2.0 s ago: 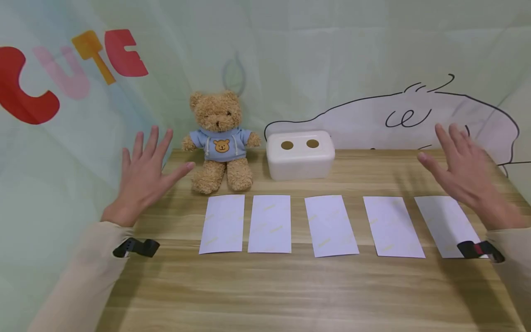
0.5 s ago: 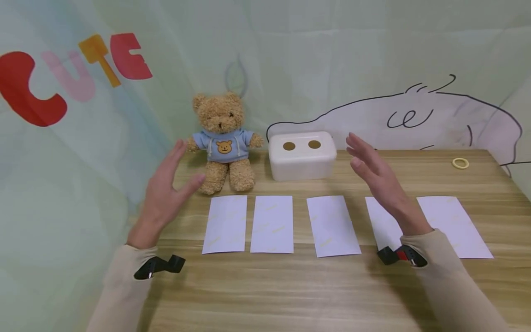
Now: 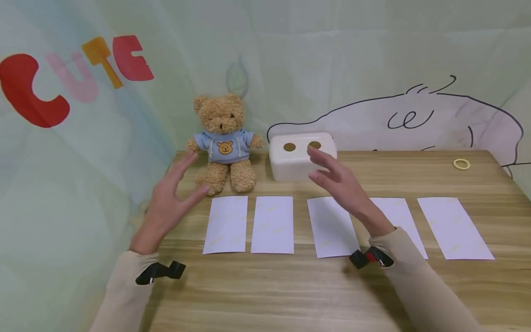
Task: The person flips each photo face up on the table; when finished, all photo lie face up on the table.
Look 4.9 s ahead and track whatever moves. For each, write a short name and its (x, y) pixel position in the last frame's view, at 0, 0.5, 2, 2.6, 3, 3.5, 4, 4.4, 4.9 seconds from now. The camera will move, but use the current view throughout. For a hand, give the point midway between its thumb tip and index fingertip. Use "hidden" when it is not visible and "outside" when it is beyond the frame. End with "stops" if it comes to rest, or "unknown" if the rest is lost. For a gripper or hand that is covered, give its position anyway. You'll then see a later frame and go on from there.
left hand: (195, 171) (201, 185) (220, 216) (221, 227) (223, 233) stops
right hand: (299, 161) (272, 172) (237, 202) (238, 208) (235, 217) (235, 218) (237, 213) (237, 222) (236, 222)

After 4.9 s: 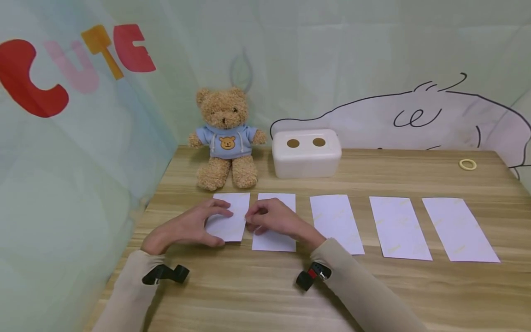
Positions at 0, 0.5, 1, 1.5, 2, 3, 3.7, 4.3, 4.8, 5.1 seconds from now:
family portrait photo: (227, 218) (226, 220) (224, 218) (225, 219) (224, 221) (221, 220) (220, 215) (221, 212) stops
left hand: (221, 228) (221, 229) (222, 215) (224, 215) (224, 213) (223, 208) (213, 201) (200, 195) stops
right hand: (238, 218) (237, 218) (235, 216) (233, 213) (231, 213) (224, 213) (223, 212) (230, 211) (234, 207) (236, 206)

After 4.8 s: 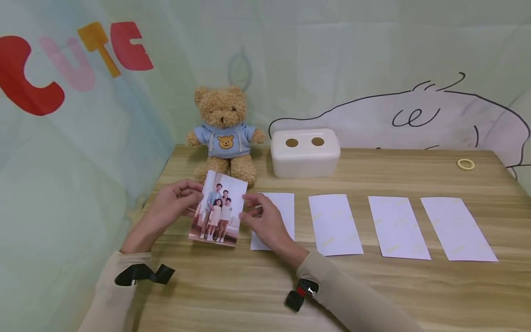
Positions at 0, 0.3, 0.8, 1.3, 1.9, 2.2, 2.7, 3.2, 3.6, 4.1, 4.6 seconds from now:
family portrait photo: (219, 208) (222, 210) (223, 213) (223, 216) (221, 220) stops
left hand: (195, 192) (198, 194) (199, 198) (200, 206) (200, 212) (200, 213) (201, 213) (200, 214) (199, 215) (200, 215) (209, 209)

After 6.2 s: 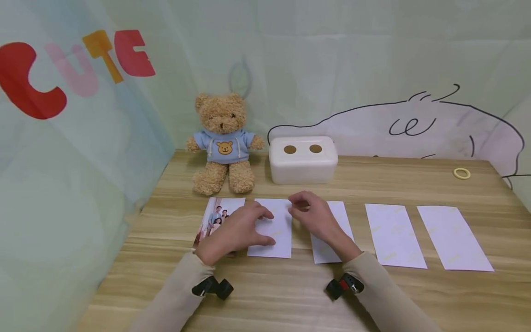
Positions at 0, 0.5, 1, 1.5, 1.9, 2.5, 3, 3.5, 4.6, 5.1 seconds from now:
left hand: (264, 230) (263, 240) (265, 241) (264, 241) (263, 241) (262, 242) (263, 244) (263, 243) (262, 242) (261, 238)

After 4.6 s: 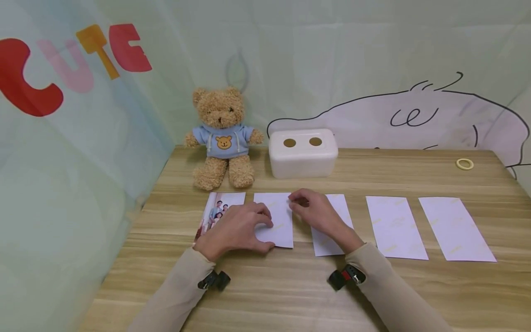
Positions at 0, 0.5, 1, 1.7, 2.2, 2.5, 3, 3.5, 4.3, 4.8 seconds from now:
left hand: (262, 236) (262, 232) (264, 237) (263, 236) (263, 235) (262, 235) (261, 234) (263, 230) (264, 210) (262, 205)
right hand: (279, 201) (279, 201) (280, 201) (281, 202) (280, 210) (281, 212) (281, 215) (279, 212) (270, 203) (264, 204)

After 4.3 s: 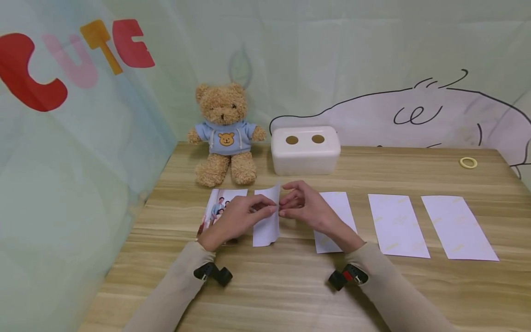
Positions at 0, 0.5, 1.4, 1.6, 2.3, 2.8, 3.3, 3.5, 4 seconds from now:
pink sunset silhouette photo: (267, 216) (265, 215) (273, 209) (272, 205) (274, 196) (276, 198) (278, 207) stops
left hand: (266, 207) (264, 202) (254, 196) (252, 193) (247, 188) (248, 188) (252, 198) (254, 202) (253, 205)
right hand: (272, 200) (266, 201) (268, 197) (271, 196) (280, 193) (283, 191) (285, 196) (285, 199) (284, 202)

